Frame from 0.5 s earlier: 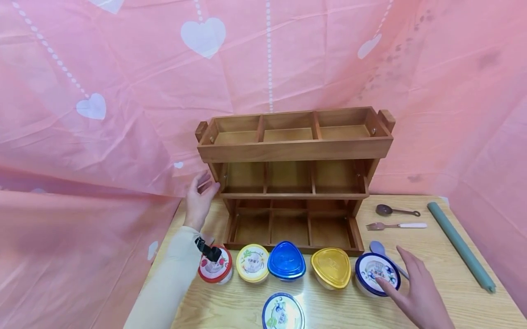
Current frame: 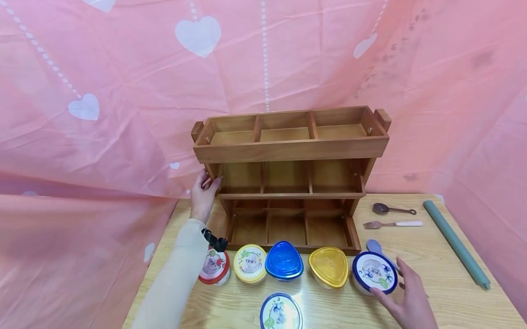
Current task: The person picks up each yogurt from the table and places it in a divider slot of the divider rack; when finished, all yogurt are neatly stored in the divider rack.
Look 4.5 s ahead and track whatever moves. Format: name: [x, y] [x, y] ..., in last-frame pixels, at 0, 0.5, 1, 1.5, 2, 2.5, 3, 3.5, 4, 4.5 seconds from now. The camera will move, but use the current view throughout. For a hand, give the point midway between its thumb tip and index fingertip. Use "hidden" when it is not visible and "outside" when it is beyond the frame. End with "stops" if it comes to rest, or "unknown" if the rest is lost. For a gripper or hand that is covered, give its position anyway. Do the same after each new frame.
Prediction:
round yogurt cup with blue-rimmed lid: [375, 273] [375, 274] [375, 273] [375, 273] [381, 244] [355, 227] [337, 221] [330, 222] stops
right hand: [393, 272] [392, 274] [391, 275] [393, 274] [397, 247] [371, 228] [353, 220] [343, 222] [343, 223] [354, 220]

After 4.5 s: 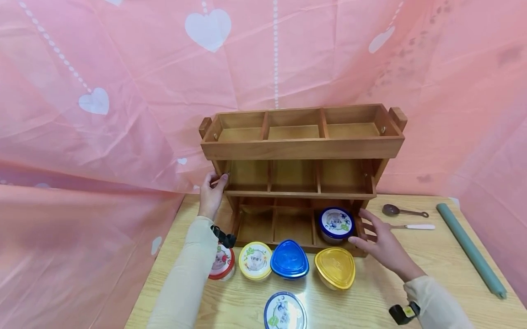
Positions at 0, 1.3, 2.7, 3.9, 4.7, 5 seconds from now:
yogurt cup with yellow triangular lid: [335, 268] [335, 268] [346, 256] [301, 217] [293, 219] [293, 219]
right hand: [363, 222] [351, 265] [361, 255] [315, 216] [307, 217] [306, 217]

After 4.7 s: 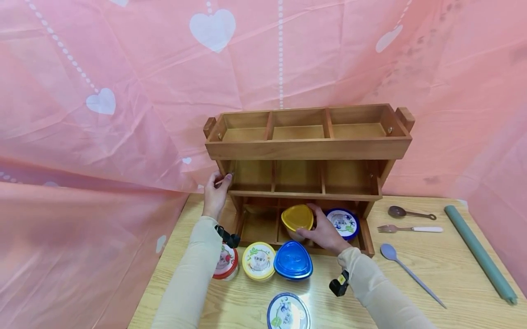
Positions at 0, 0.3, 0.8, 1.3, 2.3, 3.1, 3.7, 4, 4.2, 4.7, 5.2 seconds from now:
yogurt cup with blue triangular lid: [293, 261] [293, 261] [293, 261] [293, 261] [293, 261] [292, 260] [294, 260] [299, 258] [302, 252] [291, 237] [273, 223]
right hand: [311, 218] [311, 217] [313, 219] [322, 229] [307, 258] [301, 256] [302, 257] [308, 255] [311, 250] [300, 235] [282, 221]

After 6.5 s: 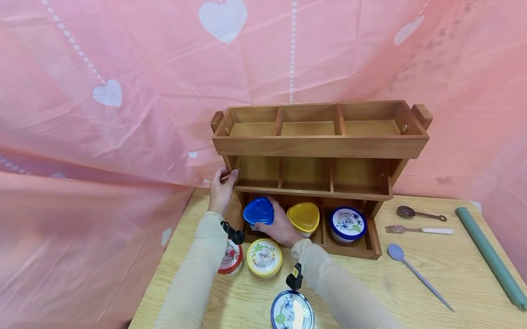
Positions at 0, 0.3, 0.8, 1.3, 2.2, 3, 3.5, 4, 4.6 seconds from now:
right hand: [271, 210] [271, 212] [270, 212] [274, 213] [295, 238] [307, 282] [306, 302] [304, 307] [303, 311]

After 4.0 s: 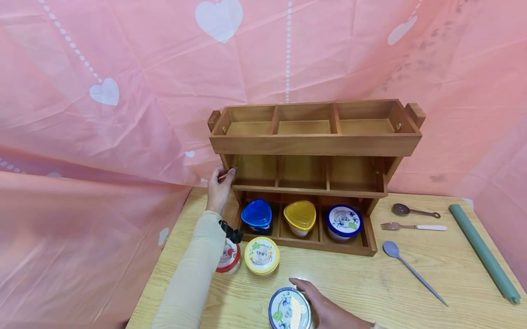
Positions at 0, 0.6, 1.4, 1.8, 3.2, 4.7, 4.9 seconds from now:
round yogurt cup with blue-rimmed lid: [290, 310] [290, 310] [318, 265] [348, 237] [362, 172] [358, 173] [358, 173]
right hand: [301, 304] [300, 307] [330, 264] [362, 238] [374, 170] [368, 171] [376, 178]

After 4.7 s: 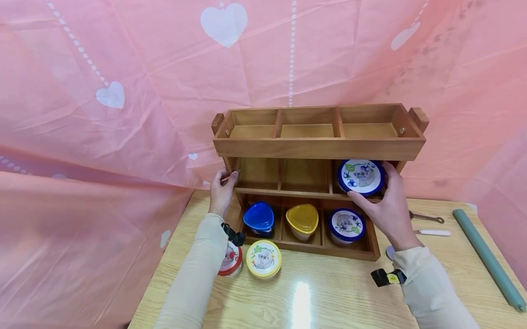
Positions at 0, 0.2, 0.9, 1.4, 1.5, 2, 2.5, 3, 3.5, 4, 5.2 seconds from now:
round yogurt cup with yellow-rimmed lid: [263, 260] [263, 260] [263, 260] [263, 260] [263, 260] [263, 260] [264, 259] [263, 258] [263, 258] [267, 260] [296, 235]
right hand: [372, 175] [379, 181] [337, 234] [310, 267] [307, 269] [290, 265] [279, 260] [276, 259] [275, 259] [278, 260] [309, 237]

